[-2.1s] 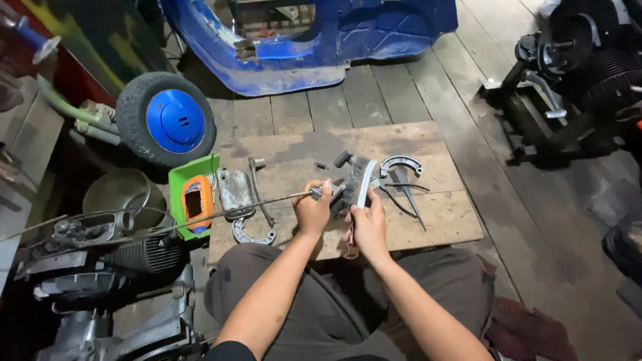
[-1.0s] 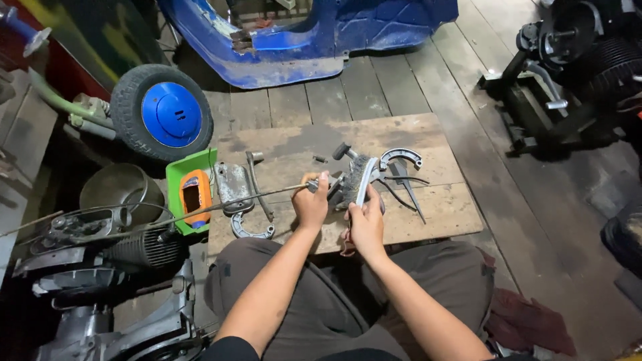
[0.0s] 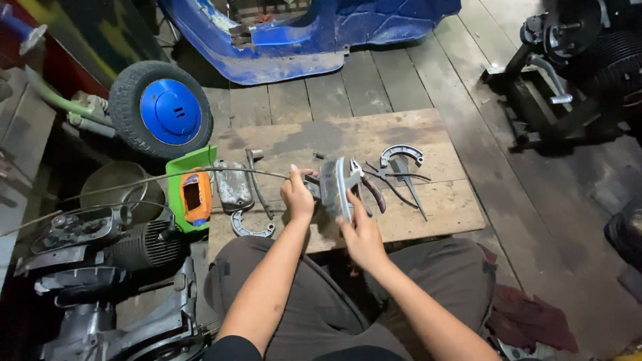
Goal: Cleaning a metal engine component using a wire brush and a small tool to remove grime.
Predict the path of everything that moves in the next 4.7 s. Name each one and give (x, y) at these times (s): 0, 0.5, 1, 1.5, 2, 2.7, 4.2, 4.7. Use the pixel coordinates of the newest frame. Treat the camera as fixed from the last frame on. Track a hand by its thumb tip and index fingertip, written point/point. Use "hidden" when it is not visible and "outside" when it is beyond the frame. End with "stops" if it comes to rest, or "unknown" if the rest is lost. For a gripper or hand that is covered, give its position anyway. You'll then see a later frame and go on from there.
wire brush with red handle: (342, 197) (338, 205) (343, 190) (339, 187) (336, 196) (370, 175) (349, 213) (349, 213)
metal brake pedal assembly with cable: (323, 187) (317, 186) (319, 185) (316, 184) (315, 183) (311, 178) (363, 162) (364, 169)
left hand: (293, 168)/(315, 172) (286, 165)/(307, 169) (293, 168)/(314, 172) (291, 168)/(311, 172) (288, 167)/(309, 172) (275, 164)/(292, 166) (344, 177)/(337, 160) (335, 165)/(355, 168)
right hand: (339, 222)/(345, 193) (346, 233)/(345, 201) (340, 211)/(343, 182) (340, 204)/(344, 176) (340, 219)/(343, 189) (367, 184)/(376, 167) (375, 143)/(373, 148) (373, 162)/(369, 146)

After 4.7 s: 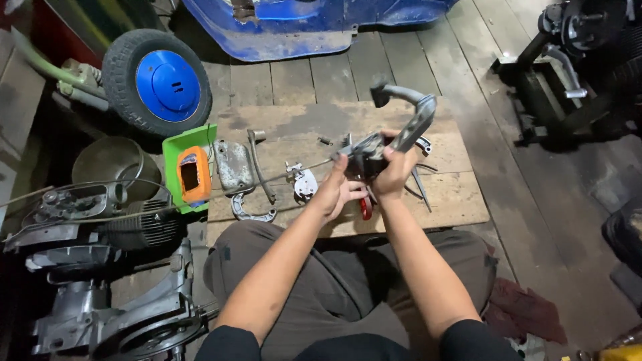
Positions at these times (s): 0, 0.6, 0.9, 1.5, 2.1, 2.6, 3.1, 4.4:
metal brake pedal assembly with cable: (373, 155) (354, 161) (352, 162) (351, 171) (347, 164) (352, 165) (352, 166) (354, 171)
left hand: (344, 150)/(362, 154) (343, 155)/(327, 128) (328, 149)/(323, 131) (334, 154)/(326, 138) (339, 158)/(328, 141) (346, 161)/(336, 142) (345, 159)/(335, 141) (337, 156)/(331, 144)
right hand: (385, 150)/(381, 132) (360, 166)/(362, 148) (373, 175)/(370, 147) (354, 158)/(352, 150) (349, 167)/(352, 160) (361, 176)/(356, 164) (363, 177)/(356, 164) (371, 168)/(369, 176)

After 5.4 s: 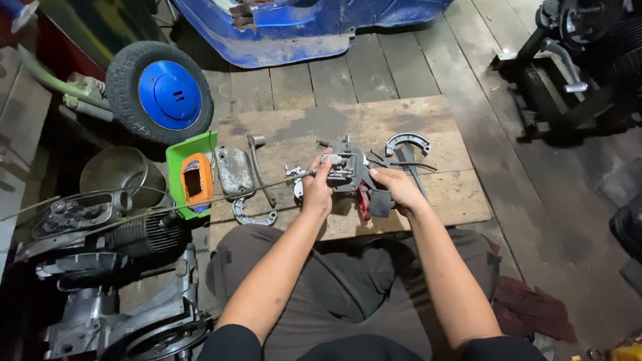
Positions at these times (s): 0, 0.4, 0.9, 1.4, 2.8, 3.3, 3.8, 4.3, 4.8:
metal brake pedal assembly with cable: (351, 170) (352, 170) (352, 170) (352, 170) (348, 169) (347, 169) (345, 149) (340, 147) (338, 148)
metal gear selector housing: (299, 183) (299, 183) (299, 183) (299, 183) (299, 183) (299, 183) (299, 183) (299, 183) (317, 190)
left hand: (326, 158)/(325, 149) (338, 161)/(330, 150) (330, 158)/(327, 150) (330, 158)/(327, 150) (333, 155)/(326, 151) (333, 158)/(326, 154) (326, 181)/(309, 160) (313, 177)/(285, 151) (322, 195)/(312, 189)
right hand: (372, 168)/(370, 170) (371, 167)/(369, 169) (372, 168)/(369, 168) (370, 169)/(369, 168) (368, 171)/(368, 172) (361, 172)/(362, 173) (359, 145)/(362, 150) (351, 146)/(359, 150) (354, 151)/(356, 150)

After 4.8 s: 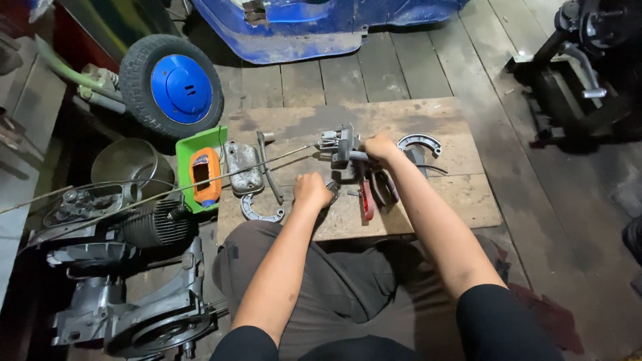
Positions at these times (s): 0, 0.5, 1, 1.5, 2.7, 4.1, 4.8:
wire brush with red handle: (364, 190) (364, 190) (364, 190) hidden (373, 151) (371, 141) (364, 166)
metal brake pedal assembly with cable: (346, 148) (342, 152) (347, 156) (359, 180) stops
metal gear selector housing: (327, 192) (321, 187) (305, 152) (298, 148) (348, 159) (348, 173) (344, 171)
left hand: (328, 195)/(318, 189) (329, 175)/(313, 179) (297, 139)/(310, 149) (295, 140)/(313, 145) (328, 145)/(342, 148) (337, 149)/(338, 143) (329, 152)/(343, 151)
right hand: (362, 152)/(364, 151) (355, 143)/(359, 149) (360, 153)/(360, 155) (380, 187)/(385, 180) (380, 167)/(380, 159) (368, 160)/(374, 147) (372, 177)/(371, 167)

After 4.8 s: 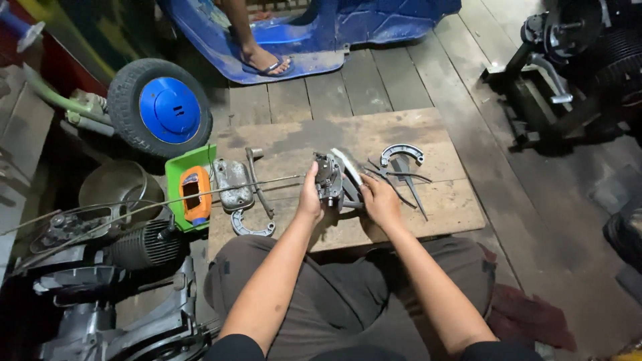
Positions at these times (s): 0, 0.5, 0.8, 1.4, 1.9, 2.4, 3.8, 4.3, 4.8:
right hand: (362, 185)/(361, 175) (375, 194)/(385, 181) (374, 196)/(384, 183) (374, 190)/(383, 183) (375, 190)/(383, 183) (373, 190)/(382, 182) (395, 180)/(401, 180) (378, 189)/(382, 187) (378, 195)/(385, 181)

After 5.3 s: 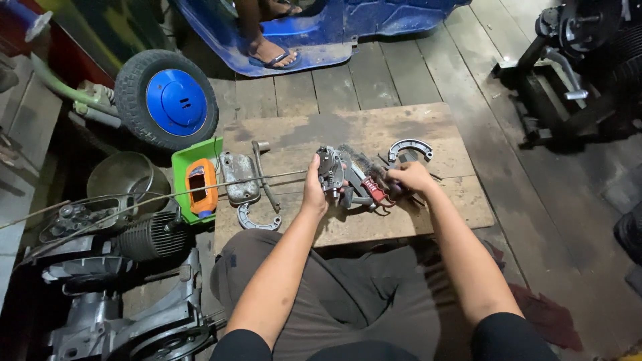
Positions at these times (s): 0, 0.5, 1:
combination pliers with dark handles: (392, 180) (401, 164) (382, 177)
left hand: (314, 155)/(339, 161) (316, 156)/(339, 161) (327, 160)/(324, 154)
right hand: (382, 176)/(392, 179) (404, 173)/(393, 160) (377, 194)/(375, 183)

